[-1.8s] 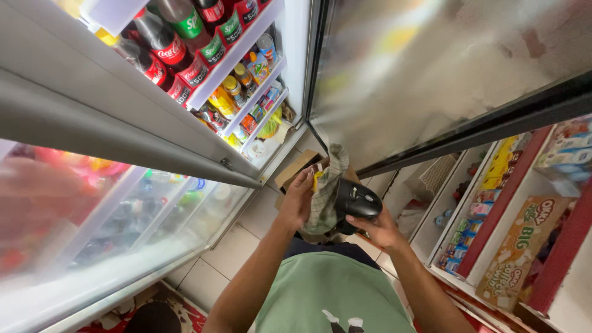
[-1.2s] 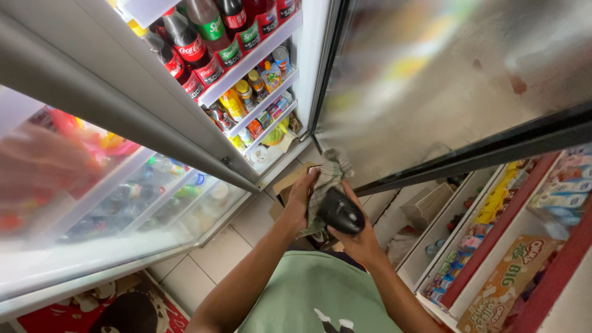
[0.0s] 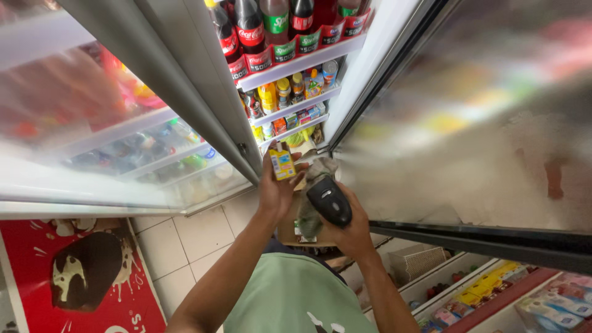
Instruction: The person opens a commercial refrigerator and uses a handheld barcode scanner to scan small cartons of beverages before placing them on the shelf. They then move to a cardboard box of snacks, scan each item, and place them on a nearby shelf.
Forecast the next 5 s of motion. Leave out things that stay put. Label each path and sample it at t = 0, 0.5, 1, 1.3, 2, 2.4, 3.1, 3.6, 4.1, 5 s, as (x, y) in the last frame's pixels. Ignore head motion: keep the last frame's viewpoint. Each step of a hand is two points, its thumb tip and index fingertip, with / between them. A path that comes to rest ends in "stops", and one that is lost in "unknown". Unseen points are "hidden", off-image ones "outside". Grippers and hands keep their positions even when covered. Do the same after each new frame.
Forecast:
black handheld barcode scanner: (329, 202) (302, 199) (318, 176) (318, 171) (329, 91) (317, 28) outside outside outside (339, 174)
green checked cloth: (316, 180) (314, 160) (285, 169) (284, 170) (283, 162) (285, 107) (252, 30) (262, 44) (268, 59) (295, 208)
yellow Dancow milk carton: (282, 161) (287, 150) (294, 144) (293, 141) (284, 117) (267, 57) outside outside outside outside
left hand: (267, 153)/(283, 143) (276, 133)/(296, 123) (293, 130)/(305, 119) (288, 126)/(301, 115) (273, 110)/(287, 105) (249, 59)/(251, 48) (271, 24)/outside (278, 26)/outside (275, 17)/outside (301, 178)/(302, 174)
right hand: (321, 216)/(333, 183) (305, 211)/(302, 182) (322, 193)/(322, 174) (315, 186)/(320, 166) (301, 109)/(309, 99) (278, 51)/(292, 44) outside outside outside (326, 179)/(327, 177)

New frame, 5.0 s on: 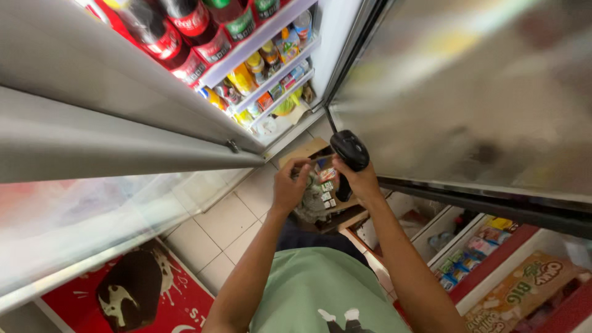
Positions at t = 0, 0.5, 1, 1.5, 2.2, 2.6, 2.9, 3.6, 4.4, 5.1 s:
black handheld barcode scanner: (349, 152) (352, 200) (347, 195) (350, 194) (365, 189) (359, 187) (346, 208) (358, 152) outside outside
green checked cloth: (311, 202) (305, 228) (302, 201) (301, 196) (322, 234) (308, 227) (302, 211) (309, 209) (224, 98) (202, 50)
orange Tango Kido carton: (327, 174) (327, 174) (332, 173) (331, 169) (338, 190) (313, 183) (305, 168) (305, 154) outside outside
left hand: (309, 168)/(308, 162) (315, 199)/(311, 195) (331, 188)/(337, 178) (334, 189)/(337, 176) (337, 207)/(323, 172) (318, 183)/(314, 167) (314, 169)/(300, 161) (291, 154)/(308, 152) (216, 31)/outside outside
right hand: (336, 161)/(336, 157) (342, 206)/(343, 206) (339, 198)/(339, 201) (340, 198)/(341, 199) (343, 201)/(346, 192) (345, 203)/(347, 195) (339, 226)/(346, 212) (334, 175)/(338, 158) outside outside

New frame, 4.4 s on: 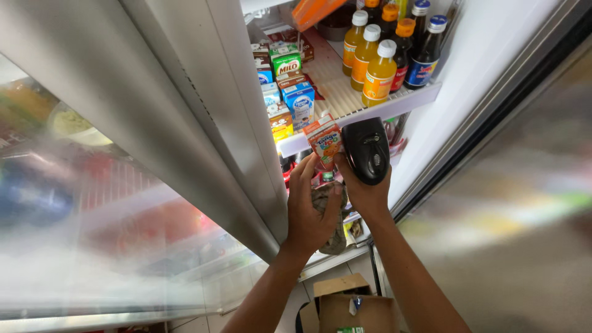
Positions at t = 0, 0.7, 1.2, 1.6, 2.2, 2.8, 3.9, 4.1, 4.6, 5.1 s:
black handheld barcode scanner: (366, 151) (336, 137) (326, 139) (328, 141) (381, 202) outside outside outside (398, 329) (407, 307)
green checked cloth: (330, 219) (326, 193) (331, 211) (332, 211) (349, 235) (313, 332) (323, 325) (326, 319) outside outside
orange Tango Kido carton: (325, 141) (307, 105) (307, 105) (305, 111) stops
green Milo carton: (350, 330) (350, 330) (350, 330) (350, 330) (350, 330) (350, 330) (358, 320) (359, 321) (365, 321) (364, 295)
left hand: (337, 187)/(315, 157) (326, 165)/(293, 125) (326, 168)/(303, 132) (328, 168)/(301, 134) (349, 207)/(349, 191) (346, 319)/(344, 317) (358, 327)/(354, 315) (356, 322)/(351, 313) (355, 308)/(361, 303) (365, 299)/(365, 287)
right hand: (337, 159)/(343, 151) (319, 150)/(327, 134) (315, 159)/(320, 129) (314, 157)/(324, 122) (359, 207)/(361, 198) outside outside outside outside/(386, 331) (387, 314)/(389, 306)

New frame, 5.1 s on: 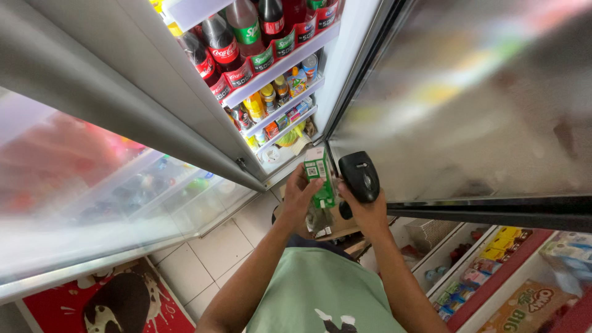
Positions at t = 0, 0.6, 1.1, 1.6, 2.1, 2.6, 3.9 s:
black handheld barcode scanner: (359, 177) (346, 184) (348, 187) (342, 150) (362, 126) outside outside
green checked cloth: (317, 220) (302, 206) (300, 197) (297, 186) (294, 174) (236, 17) (211, 33)
green Milo carton: (319, 178) (310, 163) (301, 165) (302, 164) (294, 84) outside outside
left hand: (320, 180)/(319, 171) (317, 166)/(310, 159) (312, 174)/(299, 156) (314, 188)/(307, 156) (309, 114)/(302, 99) outside (289, 24)/outside
right hand: (342, 188)/(343, 181) (331, 202)/(336, 192) (349, 207)/(349, 183) (328, 179)/(335, 152) (319, 132)/(343, 105) (285, 18)/(297, 5) outside

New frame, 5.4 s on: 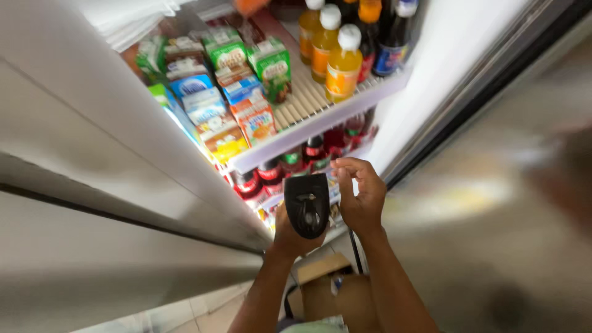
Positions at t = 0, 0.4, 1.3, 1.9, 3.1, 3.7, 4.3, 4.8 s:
black handheld barcode scanner: (307, 204) (313, 279) (315, 324) (320, 309) (322, 257) (328, 267) (324, 255) (322, 253)
green checked cloth: hidden (331, 326) outside outside outside (379, 297) (387, 306) (369, 326)
brown Clevo milk carton: hidden hidden (339, 327) (336, 329) (339, 284) (343, 305) (334, 295) (342, 288)
white and blue milk carton: (333, 321) (333, 321) (333, 321) (341, 309) (357, 279) (361, 305) (358, 294) (362, 282)
left hand: (328, 217)/(322, 195) (326, 299)/(320, 297) outside/(315, 328) outside/(332, 319) (335, 291)/(338, 268) (338, 313)/(348, 283) (321, 297)/(343, 276) (333, 293)/(344, 266)
right hand: (340, 167)/(337, 161) (362, 287)/(360, 289) outside/(332, 317) (346, 319)/(342, 317) (417, 320)/(417, 298) (386, 313)/(393, 276) (362, 313)/(363, 283) (342, 330)/(367, 300)

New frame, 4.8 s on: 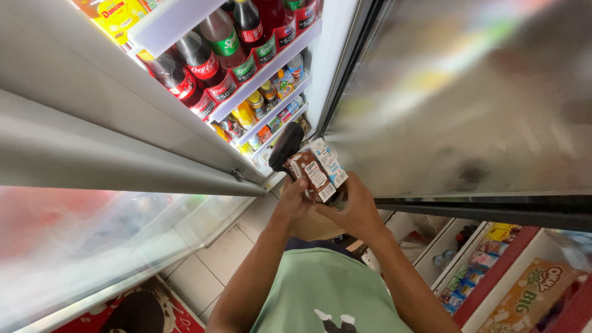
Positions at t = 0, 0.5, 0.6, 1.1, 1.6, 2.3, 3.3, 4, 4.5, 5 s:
black handheld barcode scanner: (286, 148) (293, 156) (294, 164) (294, 172) (296, 164) (370, 139) (349, 180) (332, 190) (342, 143) (324, 37)
green checked cloth: (339, 199) (340, 203) (335, 209) (335, 212) (329, 210) (321, 209) (305, 190) (293, 187) (297, 191) (246, 147)
brown Clevo milk carton: (312, 177) (327, 176) (335, 169) (326, 173) (327, 158) (309, 167) (282, 160) (289, 158) (288, 153) (223, 104)
white and blue milk carton: (327, 163) (330, 151) (344, 150) (342, 165) (340, 151) (328, 165) (298, 151) (305, 146) (308, 139) (275, 16)
left hand: (302, 180)/(311, 158) (299, 169)/(306, 158) (300, 173)/(312, 157) (301, 184)/(319, 170) (297, 171)/(322, 155) (300, 169)/(297, 168) (272, 165)/(287, 135) (284, 165)/(296, 126) (277, 154)/(289, 128) (235, 106)/(202, 60)
right hand: (315, 208)/(335, 177) (326, 189)/(337, 158) (332, 183)/(346, 155) (329, 184)/(348, 153) (309, 205)/(321, 176) (345, 174)/(350, 173) (335, 197)/(340, 191) (322, 211)/(328, 196) (319, 161)/(321, 143) (273, 65)/(288, 41)

